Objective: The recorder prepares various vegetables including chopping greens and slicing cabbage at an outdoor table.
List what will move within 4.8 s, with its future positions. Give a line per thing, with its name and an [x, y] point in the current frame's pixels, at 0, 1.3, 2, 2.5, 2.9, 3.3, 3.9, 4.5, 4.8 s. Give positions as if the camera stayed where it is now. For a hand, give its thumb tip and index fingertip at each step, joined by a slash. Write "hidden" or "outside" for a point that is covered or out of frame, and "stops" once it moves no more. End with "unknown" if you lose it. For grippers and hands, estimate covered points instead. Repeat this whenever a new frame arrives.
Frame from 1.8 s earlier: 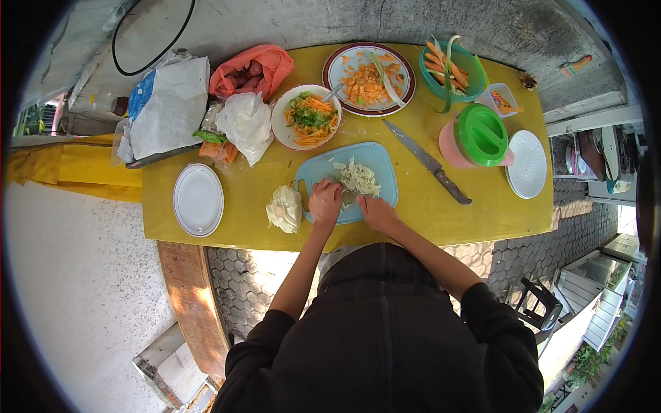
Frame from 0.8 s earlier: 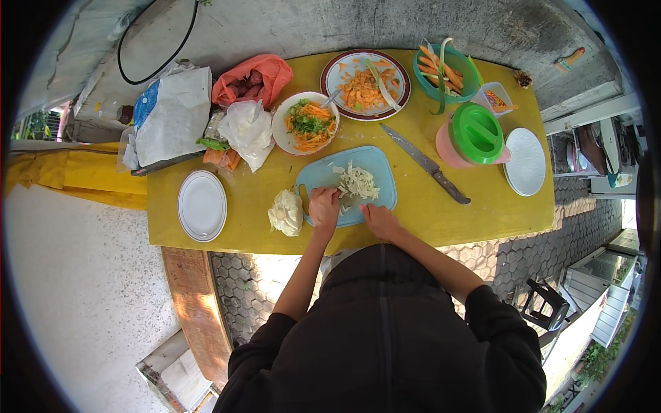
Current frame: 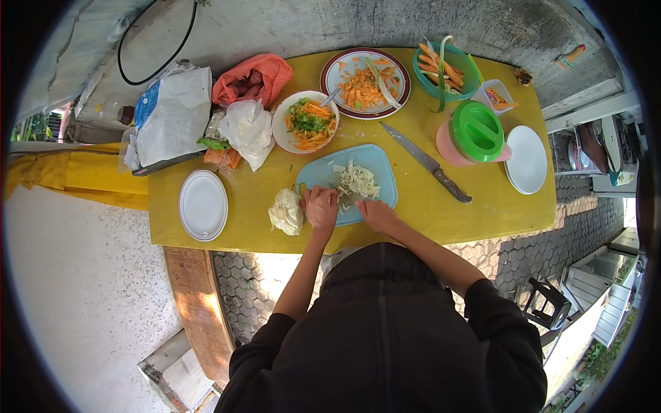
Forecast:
small kitchen knife: [350, 198] [347, 201] [346, 203] [352, 209] [356, 209] [347, 205] [349, 209] [350, 212] [339, 207]
left hand: [337, 194]/[335, 195] [335, 201]/[335, 197] [336, 205]/[334, 200] [335, 204]/[334, 201] [334, 207]/[334, 204] [335, 205]/[334, 203] [332, 208]/[332, 205] stops

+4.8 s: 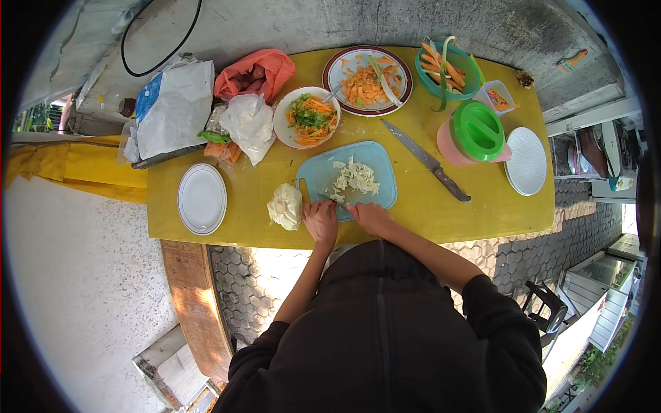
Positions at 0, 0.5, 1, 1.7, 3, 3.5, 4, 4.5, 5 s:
pale cabbage wedge: [285, 206] [285, 206] [285, 206] [311, 197] [329, 201] [323, 204] [328, 204] stops
small kitchen knife: [340, 203] [372, 192] [387, 195] [351, 200] [349, 209] [347, 204] [348, 202] [348, 204] [347, 207]
left hand: [334, 205]/[332, 204] [350, 190]/[347, 183] [351, 183]/[353, 177] [324, 213]/[300, 183] [338, 219]/[318, 191] [333, 220]/[309, 195] [333, 222]/[317, 191] stops
right hand: [353, 209]/[364, 217] [378, 198]/[384, 208] [395, 205]/[408, 207] [363, 205]/[367, 215] [356, 213]/[363, 224] [356, 210]/[367, 218] [360, 205]/[363, 217] [356, 209]/[362, 220] [354, 211]/[362, 222]

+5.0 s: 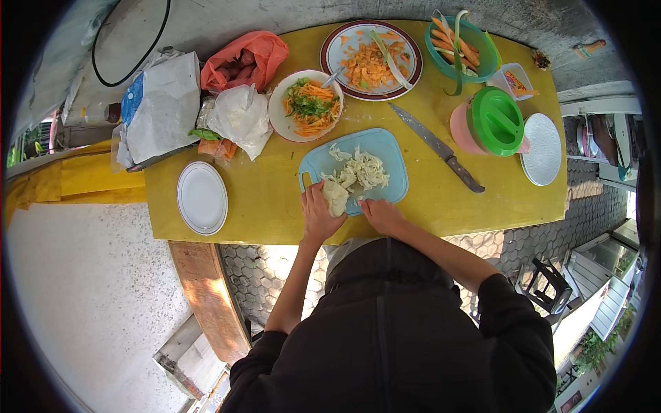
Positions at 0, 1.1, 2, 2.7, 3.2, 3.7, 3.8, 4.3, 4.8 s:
pale cabbage wedge: [334, 197] [329, 192] [329, 193] [315, 193] [323, 197] [325, 193] [326, 193] [314, 198] [319, 200]
left hand: [344, 212]/[325, 182] [342, 206]/[315, 182] [342, 204]/[313, 184] [327, 205]/[300, 184] [332, 198]/[305, 187] [342, 203]/[307, 186] [343, 202]/[308, 186] [313, 199]/[305, 185] [290, 194]/[316, 181]
right hand: [361, 201]/[369, 211] [364, 204]/[367, 215] [357, 200]/[365, 207] [365, 195]/[372, 206] [351, 205]/[358, 215] [352, 202]/[359, 214] [352, 200]/[358, 212] [365, 197]/[372, 208] [359, 189]/[357, 198]

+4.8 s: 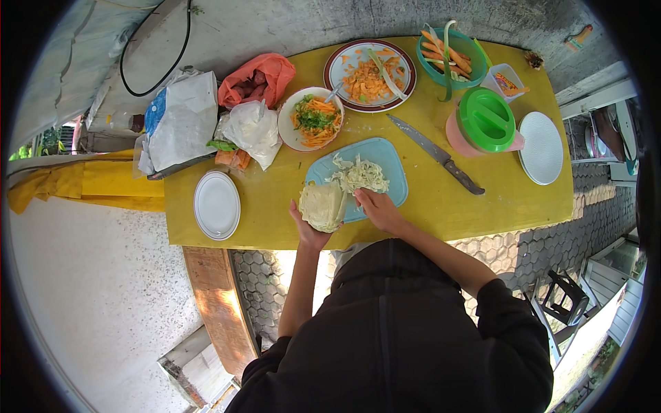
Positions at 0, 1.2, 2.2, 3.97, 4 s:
pale cabbage wedge: [322, 205] [332, 199] [333, 204] [339, 209] [342, 209]
small kitchen knife: [351, 193] [356, 191] [343, 201] [333, 186] [337, 187]
left hand: [296, 201]/[321, 189] [331, 202]/[326, 185] [325, 208]/[320, 185] [328, 208]/[334, 195] [326, 208]/[332, 195]
right hand: [359, 194]/[359, 204] [356, 207]/[364, 189] [364, 211]/[359, 186] [358, 203]/[357, 187] [360, 202]/[359, 187]

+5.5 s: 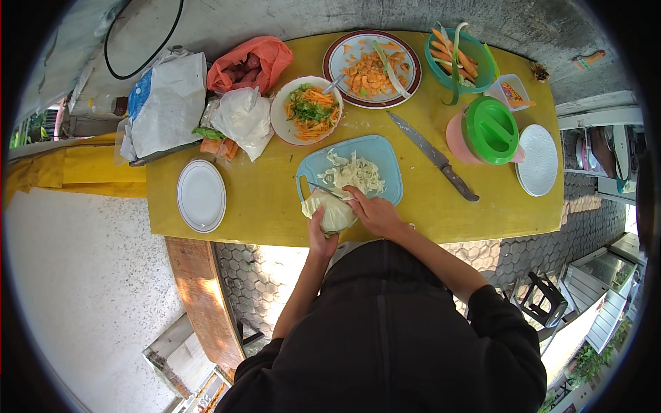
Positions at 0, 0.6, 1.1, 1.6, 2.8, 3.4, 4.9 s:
pale cabbage wedge: [329, 210] [324, 206] [323, 204] [323, 208] [330, 207] [325, 201] [333, 148]
small kitchen knife: [334, 194] [350, 186] [329, 202] [328, 198] [336, 191] [328, 199] [385, 181]
left hand: [317, 207]/[324, 195] [312, 204]/[321, 191] [312, 206]/[322, 193] [313, 208]/[320, 195] [326, 208]/[323, 194] [318, 200]/[316, 189] [353, 158]/[323, 134]
right hand: [351, 202]/[348, 187] [364, 195]/[363, 184] [348, 211]/[345, 191] [346, 206]/[343, 190] [353, 199]/[348, 183] [349, 209]/[343, 191] [393, 186]/[395, 175]

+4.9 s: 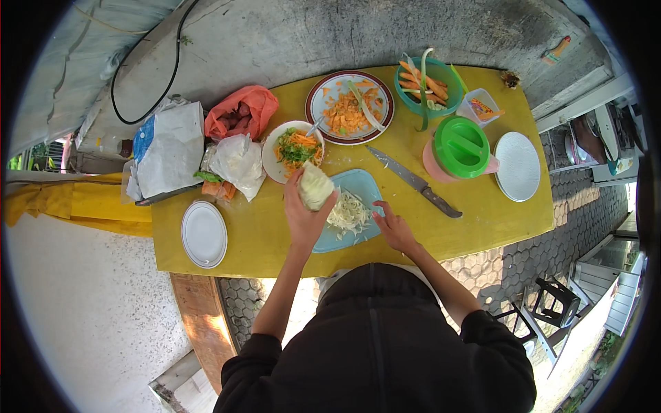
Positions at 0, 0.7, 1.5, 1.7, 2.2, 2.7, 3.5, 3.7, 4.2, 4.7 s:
pale cabbage wedge: [315, 186] [431, 93] stops
small kitchen knife: [370, 212] [392, 213] [367, 217] [357, 216] [351, 224] [349, 222] [342, 228] [352, 231] [357, 216] [349, 209]
left hand: [334, 193]/[306, 174] [402, 126]/[405, 113] [335, 221]/[315, 201] [345, 227]/[322, 206] [340, 226]/[331, 216] [327, 228]/[326, 219] [334, 230]/[330, 224] [329, 228]/[326, 223] [338, 215]/[323, 202] [341, 220]/[331, 212]
right hand: [377, 216]/[379, 205] [403, 227]/[407, 220] [380, 225]/[390, 218] [366, 222]/[376, 226] [357, 226]/[370, 233] [356, 225]/[368, 234] [351, 230]/[363, 235] [359, 232]/[372, 236] [357, 217]/[370, 226] [359, 215]/[371, 226]

